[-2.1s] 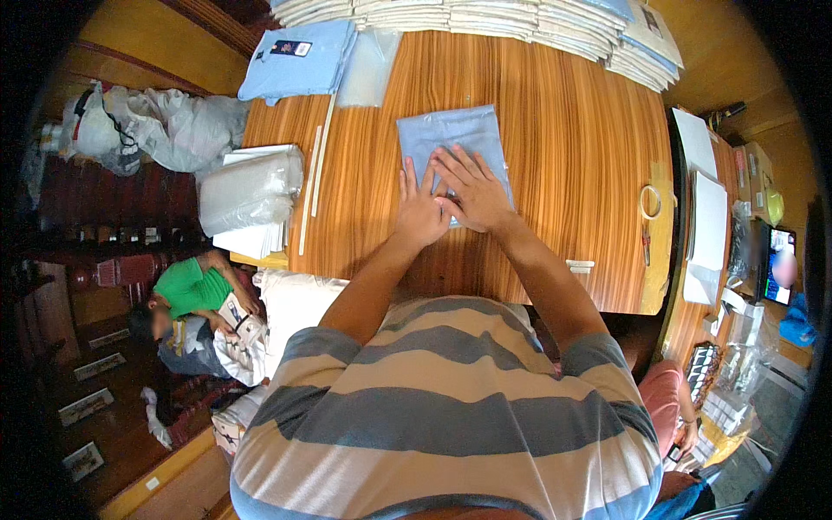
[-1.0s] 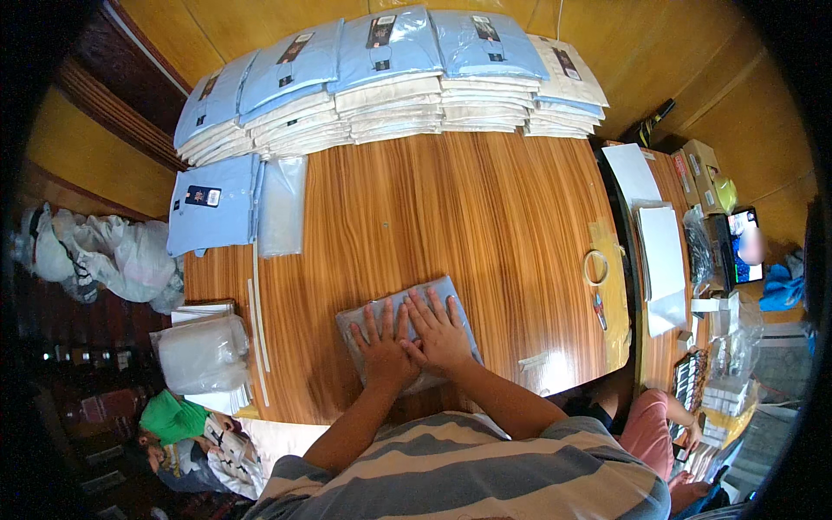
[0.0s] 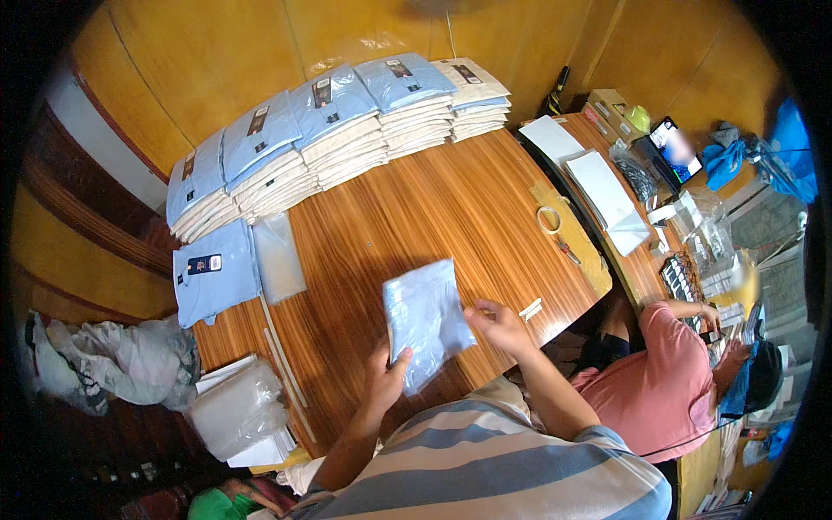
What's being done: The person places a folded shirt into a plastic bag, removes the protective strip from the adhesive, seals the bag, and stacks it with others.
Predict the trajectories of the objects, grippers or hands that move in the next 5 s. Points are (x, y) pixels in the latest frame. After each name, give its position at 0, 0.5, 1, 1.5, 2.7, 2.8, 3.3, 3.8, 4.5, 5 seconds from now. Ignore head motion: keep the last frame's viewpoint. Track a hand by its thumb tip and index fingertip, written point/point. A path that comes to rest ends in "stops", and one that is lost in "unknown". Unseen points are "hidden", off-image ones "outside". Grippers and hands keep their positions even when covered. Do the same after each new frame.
light blue shirt in clear packaging: (426, 321) (537, 151) (472, 90) (469, 71) stops
folded light blue shirt with dark tag: (216, 270) (216, 270) (216, 270) (216, 270) (213, 276) (209, 277) (220, 273) (367, 316) (400, 342) (418, 339)
left hand: (409, 349)/(407, 334) (459, 279)/(441, 241) (457, 286)/(436, 255) (465, 270)/(446, 240) (293, 272)/(305, 260) (290, 271)/(302, 258) (261, 283)/(262, 257) (332, 336)/(345, 324) (372, 361)/(363, 346) (414, 426)/(395, 413)
right hand: (467, 317)/(468, 314) (555, 161)/(557, 155) (481, 78)/(482, 85) (522, 85)/(524, 85) (243, 244)/(258, 237) (239, 246)/(255, 237) (256, 240)/(271, 224) (422, 293)/(425, 273) (439, 324)/(418, 297) (466, 313)/(459, 288)

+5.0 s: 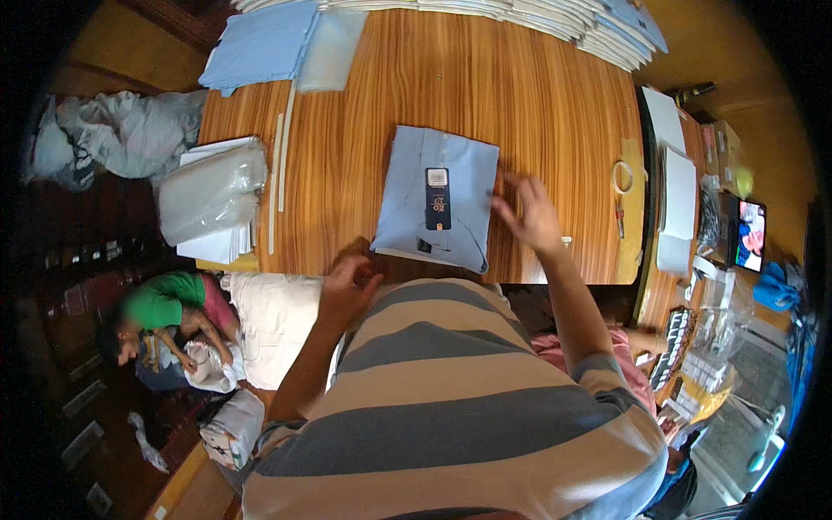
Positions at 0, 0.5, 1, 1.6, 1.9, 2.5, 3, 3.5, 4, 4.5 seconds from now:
clear plastic bag: (331, 51) (331, 51) (331, 51) (331, 51) (331, 51) (343, 53) outside (466, 95) (442, 154) (435, 97)
left hand: (380, 284)/(369, 261) (392, 255)/(386, 244) (390, 236)/(391, 238) (395, 249)/(381, 250) (374, 190)/(359, 195) (355, 98)/(340, 82) (381, 80)/(331, 43) (398, 109)/(400, 97) (414, 167)/(418, 166) (411, 165)/(413, 157)
right hand: (500, 203)/(510, 173) (477, 255)/(480, 244) (480, 233)/(481, 238) (469, 201)/(477, 180) (286, 329)/(190, 310) (343, 61)/(355, 61) outside (531, 96)/(522, 94) (466, 146)/(495, 62) (464, 83)/(470, 80)

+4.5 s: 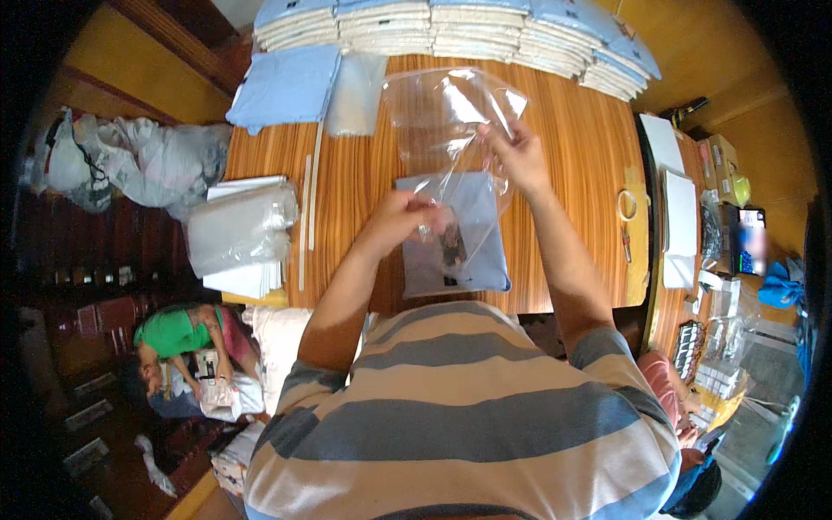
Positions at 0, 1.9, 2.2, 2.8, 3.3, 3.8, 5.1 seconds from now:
folded light blue shirt with dark tag: (452, 235) (452, 235) (452, 235) (452, 235) (450, 239) (451, 233) (436, 200)
clear plastic bag: (455, 143) (439, 127) (439, 132) (443, 153) (440, 149) (441, 159) (433, 199)
left hand: (436, 207)/(436, 199) (406, 176)/(401, 174) (400, 181)/(397, 179) (401, 212)/(396, 207) (401, 213)/(387, 194) (404, 225)/(403, 207) (467, 269)/(463, 261)
right hand: (481, 129)/(485, 124) (490, 164)/(490, 162) (487, 173)/(490, 176) (491, 207)/(495, 207) (489, 214)/(491, 208) (492, 216)/(497, 194) (485, 266)/(485, 267)

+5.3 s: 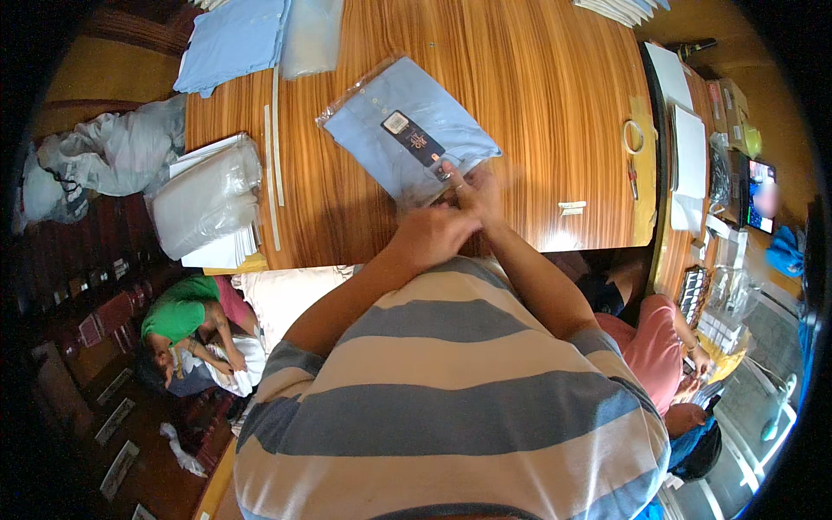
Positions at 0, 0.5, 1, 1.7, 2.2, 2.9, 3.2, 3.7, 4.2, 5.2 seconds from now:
folded light blue shirt with dark tag: (411, 131) (422, 157) (431, 210) (396, 160) (413, 113) (415, 109) (422, 104) (427, 103) stops
clear plastic bag: (408, 130) (420, 156) (429, 219) (416, 163) (424, 131) (426, 128) (432, 124) (434, 121) stops
left hand: (473, 233)/(472, 217) (425, 261)/(431, 212) (386, 234)/(384, 231) (453, 173)/(441, 132) (491, 183)/(502, 154) (493, 182)/(507, 161) (493, 186)/(505, 172) (477, 172)/(498, 151) (479, 177)/(505, 157) (484, 174)/(507, 154)
right hand: (448, 168)/(453, 185) (467, 204)/(457, 219) (478, 242)/(524, 212) (510, 205)/(523, 194) (505, 191)/(504, 168) (521, 175)/(518, 165) (528, 209)/(523, 196) (497, 191)/(494, 181) (495, 223)/(488, 206) (486, 210)/(487, 201)

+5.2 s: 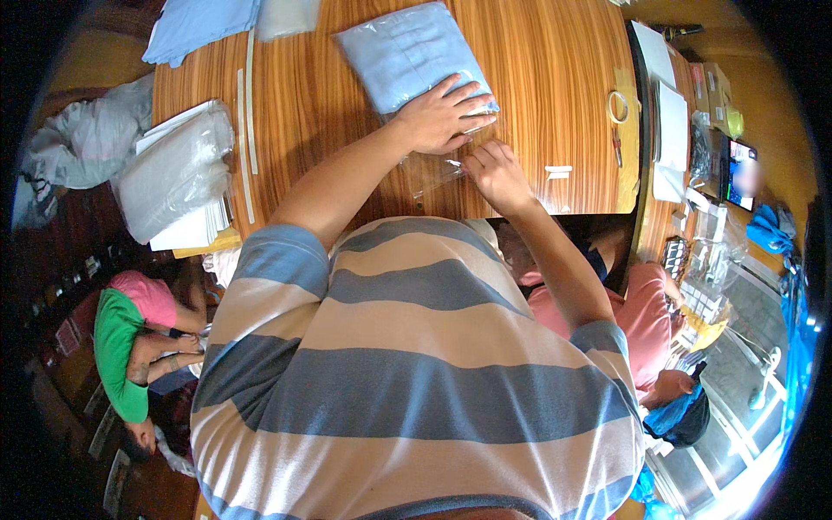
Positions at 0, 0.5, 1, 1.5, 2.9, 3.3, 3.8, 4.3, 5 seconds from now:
folded light blue shirt with dark tag: (415, 65) (420, 66) (421, 67) (423, 69) (413, 114) (413, 114) (411, 103) (412, 97) (426, 117)
clear plastic bag: (421, 83) (425, 84) (425, 84) (426, 89) (418, 133) (417, 116) (412, 103) (414, 98) (428, 114)
left hand: (468, 136)/(493, 117) (467, 139)/(496, 121) (470, 141)/(493, 124) (469, 143)/(494, 126) (385, 229)/(398, 210) (368, 153)/(375, 152) (361, 123)/(359, 134) (410, 125)/(400, 94) (408, 104)/(401, 65)
right hand: (471, 173)/(472, 164) (453, 178)/(454, 167) (445, 196)/(442, 178) (443, 228)/(431, 213) (487, 224)/(477, 207) (482, 132)/(479, 138) (478, 105)/(476, 115) (467, 100)/(466, 116) (430, 103)/(433, 70)

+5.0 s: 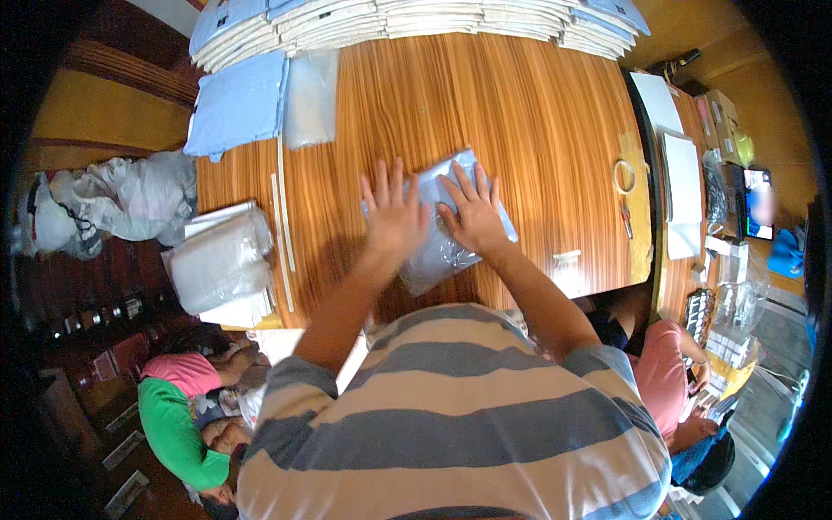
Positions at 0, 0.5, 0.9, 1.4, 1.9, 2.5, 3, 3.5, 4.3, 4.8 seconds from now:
folded light blue shirt with dark tag: (439, 221) (435, 217) (437, 212) (421, 246) (486, 112) (443, 102) (441, 71) stops
clear plastic bag: (439, 221) (435, 214) (437, 211) (421, 246) (487, 112) (443, 102) (441, 71) stops
folded light blue shirt with dark tag: (238, 104) (238, 104) (238, 104) (238, 104) (238, 104) (238, 104) (238, 104) (233, 109) (417, 218) (428, 248)
left hand: (423, 208)/(414, 171) (443, 222)/(430, 191) (442, 210)/(423, 178) (391, 269)/(372, 256) (414, 226)/(392, 203) (422, 241)/(393, 210) (399, 207)/(379, 188) (312, 122)/(318, 107) (324, 231)/(354, 202) (393, 244)/(397, 236)
right hand: (442, 207)/(443, 175) (448, 217)/(444, 187) (454, 202)/(466, 166) (466, 250)/(471, 243) (531, 176)/(513, 156) (463, 163)/(439, 116) (298, 94)/(300, 95) (254, 90)/(268, 79) (470, 208)/(474, 187) (471, 210)/(477, 184)

